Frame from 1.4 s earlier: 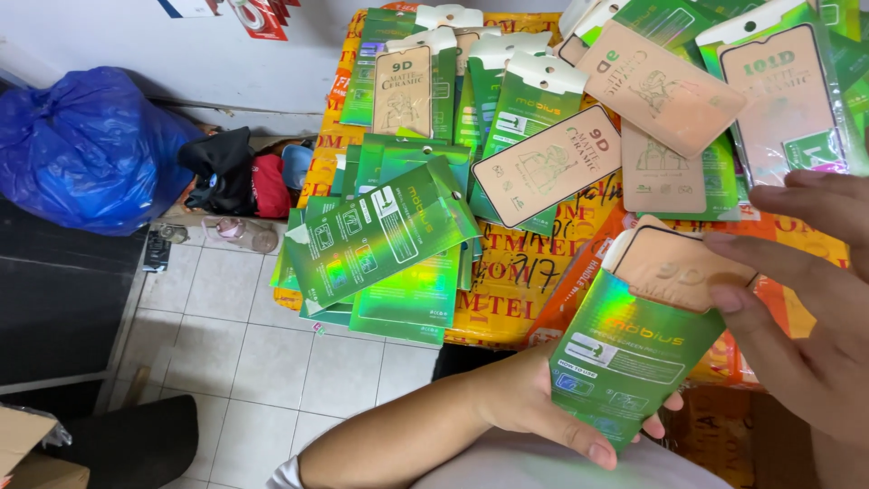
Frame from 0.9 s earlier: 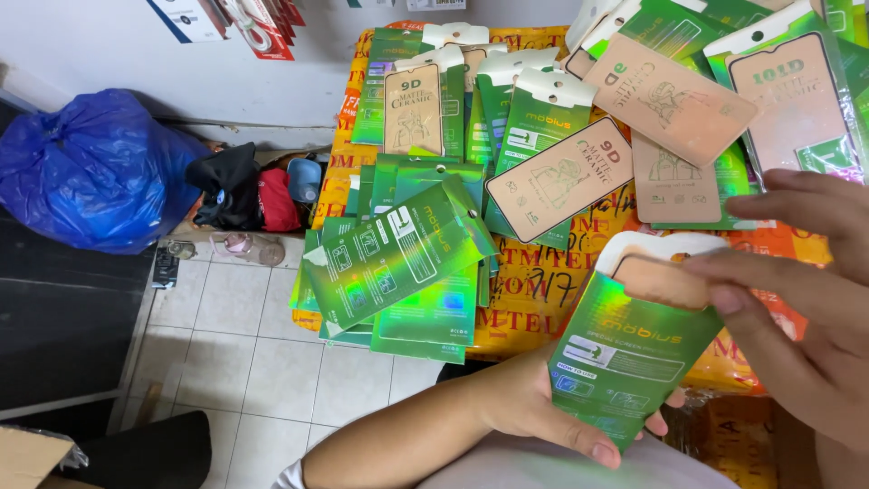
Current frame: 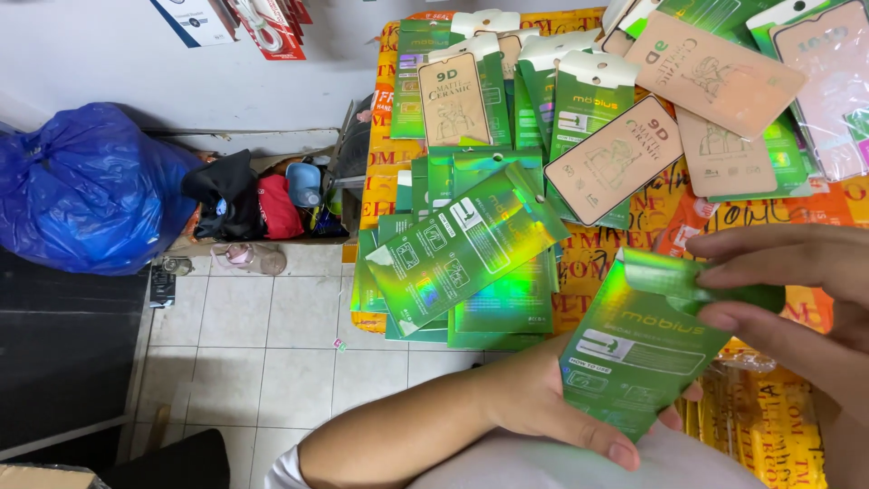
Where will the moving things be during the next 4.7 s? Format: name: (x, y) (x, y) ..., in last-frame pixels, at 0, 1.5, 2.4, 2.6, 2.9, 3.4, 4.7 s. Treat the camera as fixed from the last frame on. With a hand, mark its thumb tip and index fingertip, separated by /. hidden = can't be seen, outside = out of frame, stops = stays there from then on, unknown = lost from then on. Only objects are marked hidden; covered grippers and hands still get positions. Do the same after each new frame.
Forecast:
green Mobius packaging sleeve: (638, 346) (609, 419) (493, 239) (504, 235) (516, 229) (473, 248) (473, 248)
tan 9D screen protector: (614, 159) (614, 159) (614, 159) (614, 159) (630, 146) (660, 206) (680, 205)
green Mobius packaging sleeve: (588, 122) (588, 122) (588, 122) (588, 122) (588, 122) (562, 146) (547, 384)
left hand: (630, 464)/(662, 377) outside/(601, 464) (479, 261)/(466, 183) (495, 256)/(478, 179) (528, 265)/(514, 184) (577, 220)/(526, 72) (506, 394)/(494, 277)
right hand: (718, 309)/(719, 277) (671, 386)/(675, 359) (643, 227)/(652, 161) (611, 228)/(617, 142) (636, 207)/(620, 150) (684, 278)/(660, 237) (699, 236)/(701, 201)

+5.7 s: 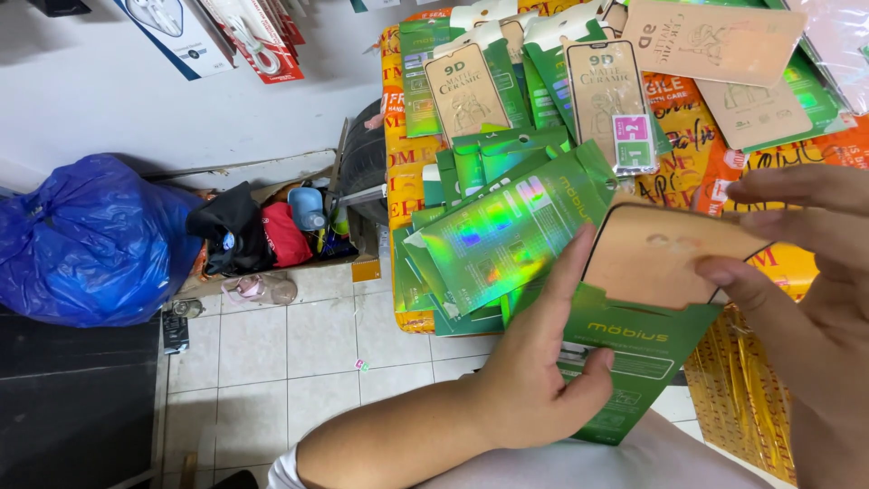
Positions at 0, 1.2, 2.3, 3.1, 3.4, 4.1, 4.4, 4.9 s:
green Mobius packaging sleeve: (629, 353) (716, 284) (649, 270) (496, 263) (518, 220) (525, 249) (492, 218) (492, 218)
9D screen protector with pink and green wipe packet: (610, 109) (610, 109) (610, 109) (610, 109) (610, 109) (599, 113) (705, 21) (694, 178)
green Mobius packaging sleeve: (557, 88) (557, 88) (557, 88) (557, 88) (557, 88) (557, 88) outside (610, 172)
left hand: (602, 356)/(578, 239) (709, 285)/(659, 179) (644, 277)/(588, 175) (469, 201)/(460, 161) (481, 149)/(472, 107) (573, 174)/(563, 113) (608, 171)/(600, 101) (592, 212)/(564, 97)
right hand: (704, 268)/(763, 232) (780, 222)/(769, 174) (666, 221)/(660, 183) (544, 255)/(556, 158) (560, 226)/(557, 167) (607, 141)/(657, 44) (696, 57)/outside (694, 239)/(703, 189)

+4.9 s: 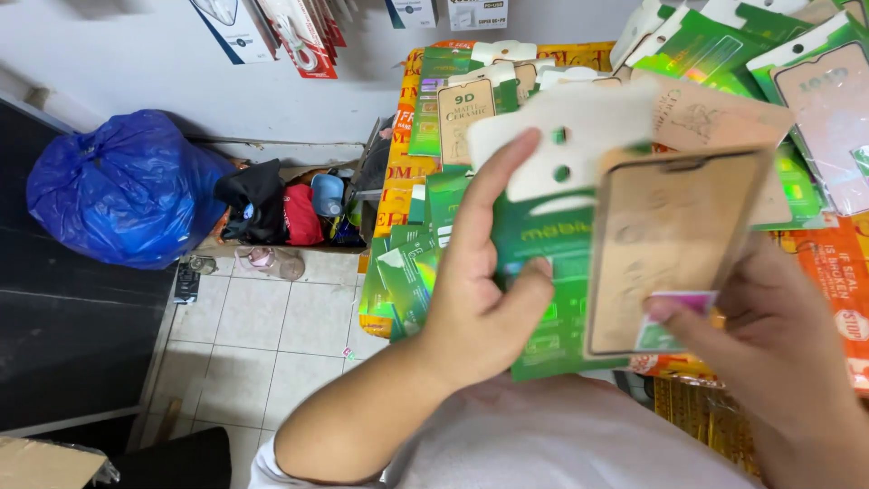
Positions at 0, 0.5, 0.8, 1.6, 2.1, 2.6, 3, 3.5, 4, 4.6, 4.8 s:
9D screen protector with pink and green wipe packet: (672, 254) (748, 191) (730, 201) (702, 286) (716, 314) hidden hidden hidden hidden hidden hidden
green Mobius packaging sleeve: (559, 238) (610, 380) (613, 391) (660, 381) (698, 364) (664, 362) (599, 374) (551, 364) (539, 358) (495, 234) (476, 242)
left hand: (545, 270)/(531, 158) (570, 389)/(583, 277) (574, 399)/(575, 283) (618, 392)/(613, 278) (663, 377)/(654, 262) (633, 374)/(622, 262) (569, 372)/(549, 261) (505, 369)/(503, 263) (475, 357)/(483, 262) (492, 313)/(476, 206) (500, 321)/(491, 235)
right hand: (659, 315)/(677, 267) (744, 250)/(739, 220) (680, 278)/(742, 211) (774, 279)/(820, 241) (784, 322)/(780, 293) (794, 282)/(759, 242) (636, 360)/(626, 294) (555, 331)/(554, 285) (578, 335)/(557, 296) (498, 160)/(485, 131) (487, 181)/(480, 149)

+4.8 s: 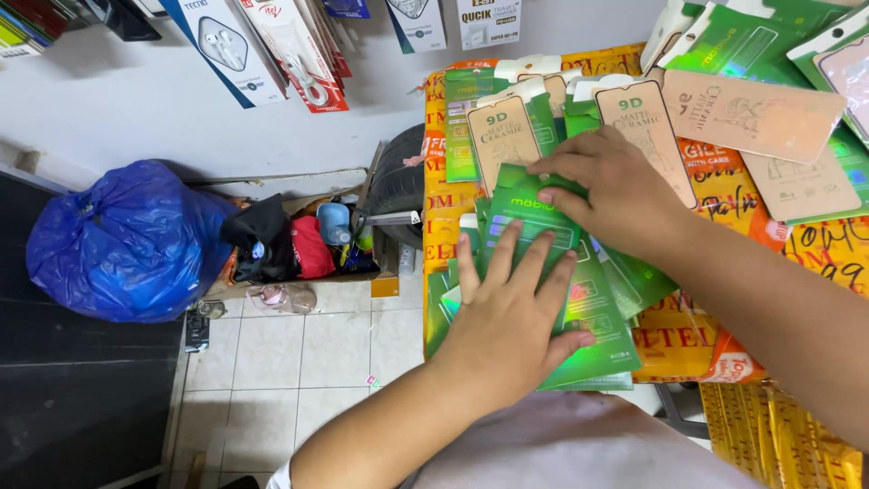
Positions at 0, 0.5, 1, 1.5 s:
green Mobius packaging sleeve: (527, 258) (512, 251) (504, 266) (504, 266)
tan 9D screen protector: (646, 139) (646, 139) (656, 150) (708, 107)
left hand: (592, 342)/(569, 254) (647, 329)/(624, 246) (568, 114)/(582, 97) (558, 95)/(558, 97)
right hand: (547, 199)/(535, 167) (638, 152)/(693, 98) (649, 167)/(678, 113) (703, 117)/(709, 102)

